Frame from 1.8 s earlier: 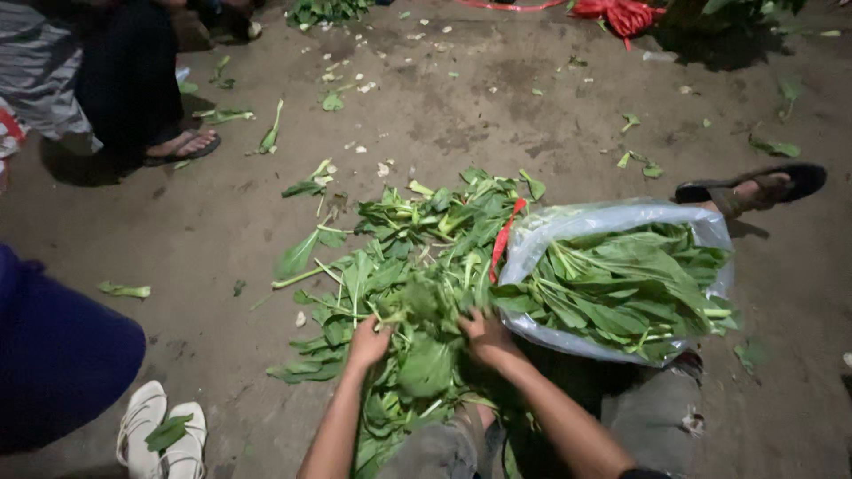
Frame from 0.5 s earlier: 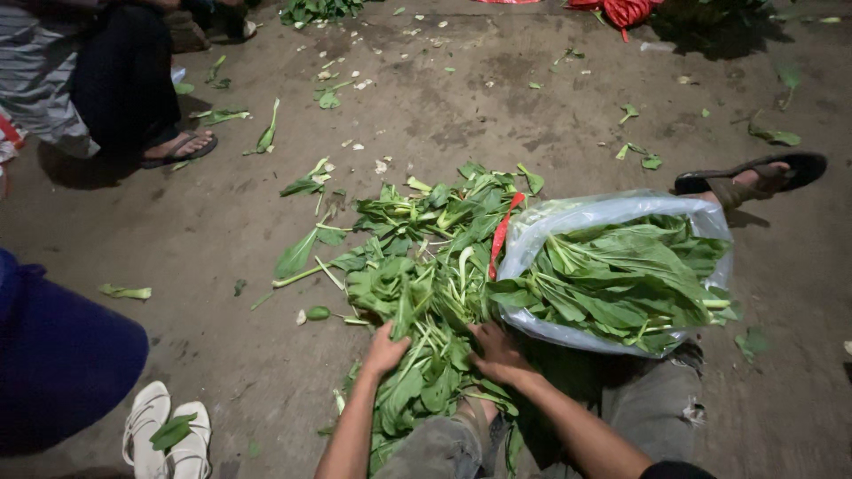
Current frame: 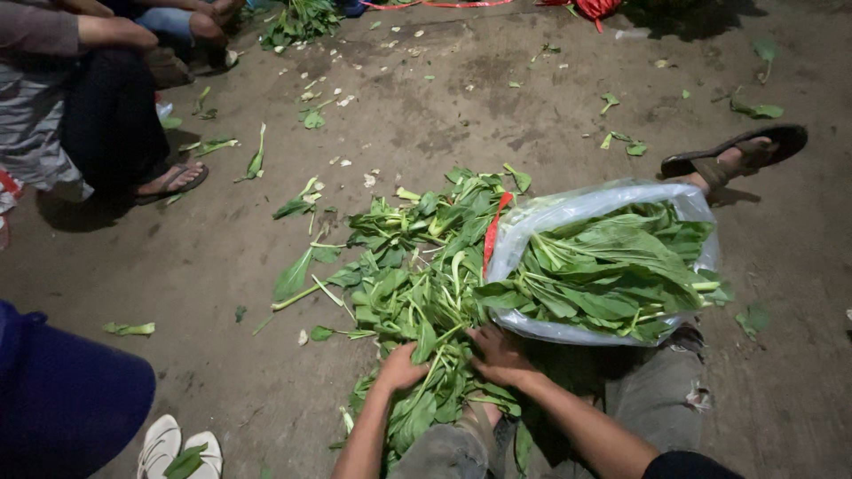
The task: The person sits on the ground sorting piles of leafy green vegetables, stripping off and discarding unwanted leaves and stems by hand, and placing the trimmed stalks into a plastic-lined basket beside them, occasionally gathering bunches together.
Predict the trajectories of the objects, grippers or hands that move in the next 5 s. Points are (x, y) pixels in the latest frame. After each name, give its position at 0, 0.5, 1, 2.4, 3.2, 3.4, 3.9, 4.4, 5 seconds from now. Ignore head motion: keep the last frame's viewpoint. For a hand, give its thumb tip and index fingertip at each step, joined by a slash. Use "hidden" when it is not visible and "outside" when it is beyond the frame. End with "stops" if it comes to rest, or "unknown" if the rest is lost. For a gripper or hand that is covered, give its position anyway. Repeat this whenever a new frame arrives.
bunch of leafy green stalks: hidden hidden hidden (450, 336) (344, 359) (376, 367) (418, 366) (422, 372) (415, 365)
pile of loose green leaves: (423, 306) (422, 303) (411, 302) (419, 313) (419, 313) (419, 317) (426, 322) (429, 321) (409, 321)
left hand: (436, 366)/(428, 340) (432, 361)/(411, 335) (462, 391)/(462, 363) (439, 338)/(439, 326) (323, 316)/(334, 307) (374, 319)/(375, 311) (427, 336)/(434, 320) (424, 336)/(428, 319) (419, 337)/(422, 330)
right hand: (466, 357)/(464, 327) (469, 357)/(464, 327) (425, 336)/(422, 295) (457, 331)/(454, 314) (457, 369)/(445, 338) (470, 405)/(443, 359) (492, 375)/(483, 336) (492, 339)/(486, 315) (464, 301)/(461, 289)

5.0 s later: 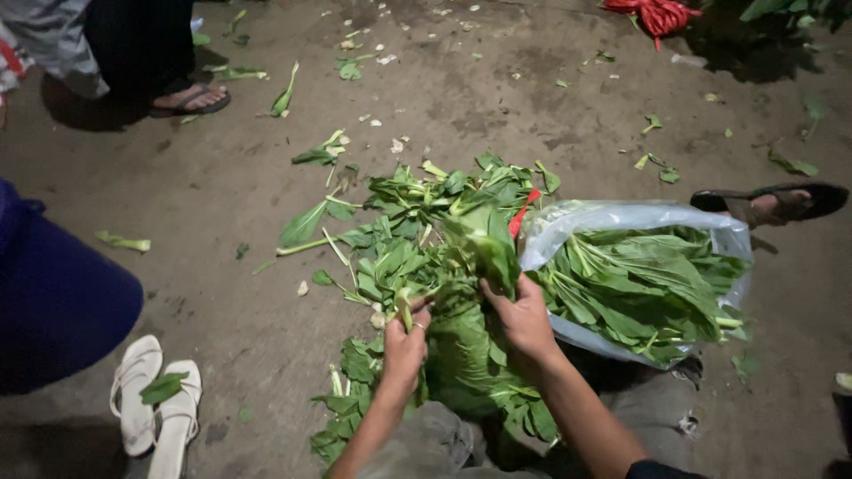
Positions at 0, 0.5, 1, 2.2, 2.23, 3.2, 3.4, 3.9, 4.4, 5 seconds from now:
bunch of leafy green stalks: (415, 339) (427, 338) (411, 349) (382, 351) (383, 352) (414, 349) (444, 359) (434, 380) (422, 370) (418, 369)
pile of loose green leaves: (437, 293) (448, 268) (472, 274) (472, 274) (472, 274) (472, 274) (472, 274) (472, 274) (472, 274) (448, 274)
left hand: (426, 313)/(428, 307) (412, 325)/(403, 309) (384, 322)/(381, 305) (354, 313)/(356, 313) (352, 313)/(356, 313) (416, 331)/(430, 322) (433, 347)/(438, 328) (413, 323)/(420, 310) (373, 317)/(389, 316) (375, 333)/(394, 313)
right hand: (484, 286)/(482, 274) (459, 314)/(473, 281) (435, 374)/(434, 350) (486, 441)/(474, 400) (489, 446)/(474, 406) (497, 378)/(483, 360) (458, 369)/(447, 350) (458, 398)/(438, 376) (477, 373)/(474, 343) (447, 355)/(443, 309)

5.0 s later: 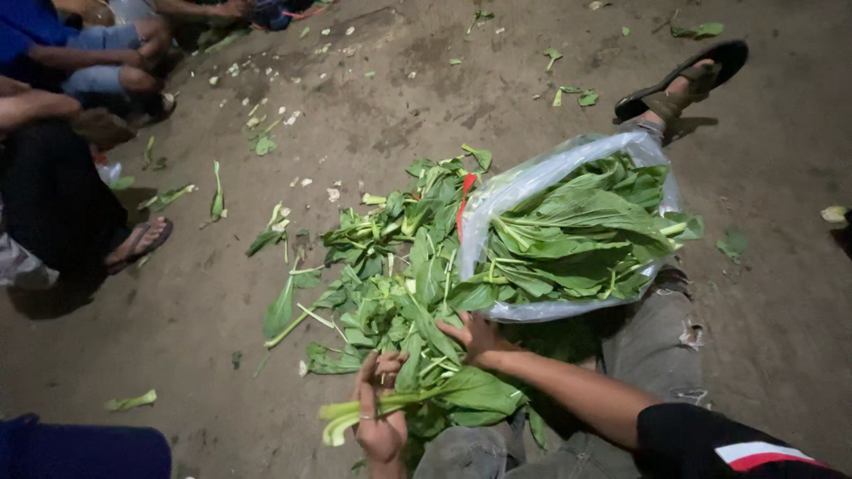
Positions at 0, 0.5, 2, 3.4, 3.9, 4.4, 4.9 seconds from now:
bunch of leafy green stalks: (419, 399) (315, 419) (369, 430) (379, 408) (409, 394) (387, 407) (383, 422)
pile of loose green leaves: (406, 299) (410, 305) (420, 315) (414, 308) (405, 297) (405, 297) (405, 306)
left hand: (364, 387)/(375, 358) (269, 404)/(269, 383) (369, 395)/(368, 387) (383, 375)/(389, 371) (405, 380)/(403, 364) (348, 390)/(367, 390) (370, 397)/(367, 370)
right hand: (458, 363)/(435, 322) (461, 345)/(450, 323) (557, 327)/(551, 338) (521, 305)/(524, 298) (450, 386)/(436, 378) (469, 417)/(459, 411) (501, 395)/(482, 331)

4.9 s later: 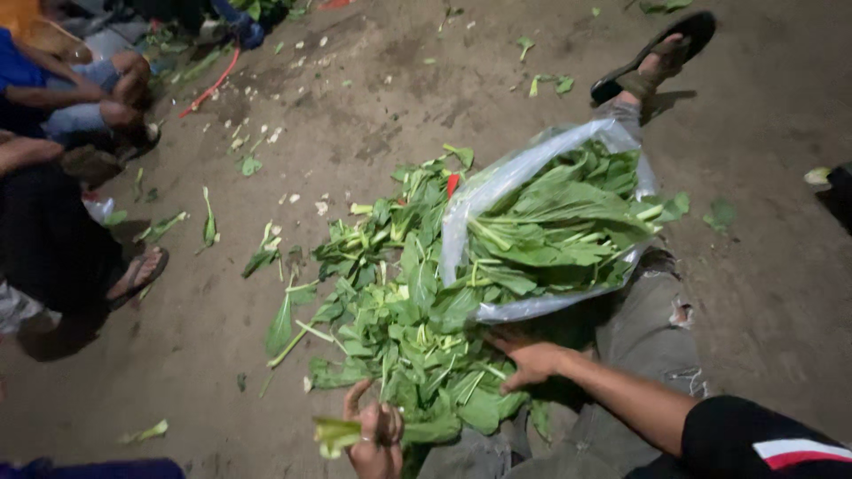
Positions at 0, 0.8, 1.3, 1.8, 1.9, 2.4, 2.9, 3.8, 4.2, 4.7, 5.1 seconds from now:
bunch of leafy green stalks: (386, 431) (419, 397) (403, 391) (391, 397) (399, 396) (401, 413) (331, 386) (430, 334) (356, 352) (358, 357) (371, 322)
pile of loose green leaves: (399, 313) (405, 309) (390, 309) (399, 310) (398, 307) (397, 299) (388, 292) (383, 293) (400, 297) (408, 294) (399, 279)
left hand: (371, 408)/(366, 382) (424, 372)/(435, 353) (406, 374)/(398, 355) (395, 371)/(397, 352) (407, 372)/(411, 353) (386, 389)/(422, 389) (364, 349)/(393, 361) (443, 311)/(460, 323) (353, 317)/(379, 331) (359, 317)/(371, 324) (378, 309)/(379, 309)
right hand: (504, 390)/(478, 329) (497, 324)/(493, 305) (460, 352)/(447, 327) (487, 372)/(481, 342) (478, 380)/(462, 343) (476, 396)/(455, 364) (464, 386)/(458, 370) (449, 346)/(437, 317) (453, 367)/(426, 334) (442, 308)/(437, 306) (438, 338)/(439, 309)

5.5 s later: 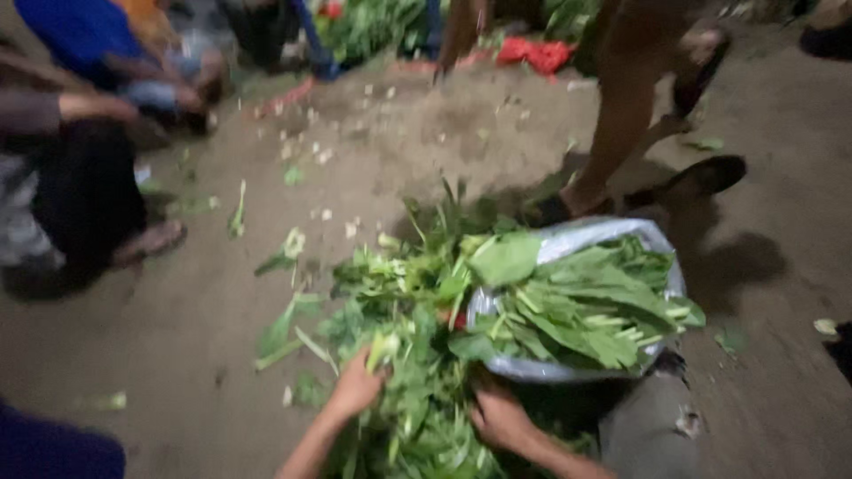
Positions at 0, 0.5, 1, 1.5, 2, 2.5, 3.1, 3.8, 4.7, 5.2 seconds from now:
bunch of leafy green stalks: (373, 379) (348, 396) (358, 388) (356, 392) (326, 393) (336, 401) (317, 399) (284, 386) (304, 386) (376, 414)
pile of loose green leaves: (419, 346) (415, 355) (422, 353) (424, 362) (406, 377) (412, 384) (407, 379) (383, 386) (398, 388) (413, 378)
red plastic tie strip: (455, 319) (455, 319) (455, 319) (455, 319) (455, 319) (455, 319) (455, 319) (455, 319) (379, 405) (386, 406)
left hand: (388, 365)/(377, 336) (361, 338)/(369, 343) (374, 331)/(382, 341) (370, 339)/(377, 341) (332, 343)/(338, 352) (351, 361)/(347, 352) (326, 348)/(327, 345) (294, 344)/(292, 333) (320, 353)/(318, 344) (402, 385)/(400, 369)
right hand: (468, 405)/(468, 373) (436, 435)/(421, 397) (441, 401)/(445, 385) (458, 438)/(438, 387) (429, 418)/(423, 402) (431, 334)/(478, 293) (430, 334)/(443, 302) (435, 379)/(432, 364) (494, 439)/(473, 416) (507, 391)/(507, 383)

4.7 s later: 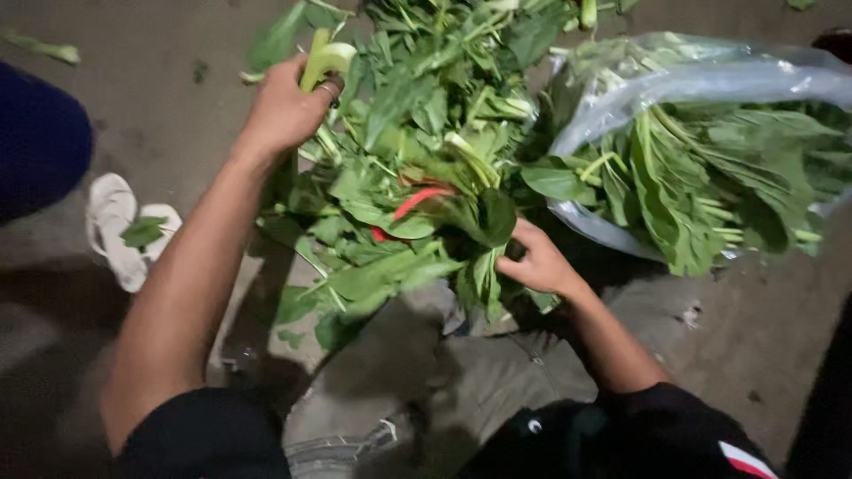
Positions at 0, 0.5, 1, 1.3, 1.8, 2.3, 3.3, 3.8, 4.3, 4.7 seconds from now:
bunch of leafy green stalks: (306, 120) (386, 184) (364, 161) (424, 195) (271, 63) (218, 100) (232, 211) (272, 177) (413, 180) (432, 197)
pile of loose green leaves: (419, 166) (434, 156) (427, 150) (417, 124) (427, 167) (418, 167) (405, 157) (436, 144) (488, 99) (488, 99)
red plastic tie strip: (415, 202) (413, 194) (413, 194) (413, 194) (413, 194) (413, 194) (374, 97) (478, 66) stops
left hand: (334, 85)/(333, 69) (425, 164)/(428, 145) (399, 124)/(414, 123) (441, 188)/(444, 136) outside outside (323, 156)/(315, 147) (350, 147)/(332, 140) (447, 185)/(436, 164) (476, 212)/(477, 164)
right hand: (499, 252)/(488, 224) (527, 209)/(529, 200) (510, 211)/(531, 187) (445, 212)/(468, 184) (484, 209)/(492, 195) (426, 284)/(422, 222) (495, 140)/(538, 101) (468, 195)/(479, 163) (425, 216)/(430, 177) (455, 212)/(453, 196)

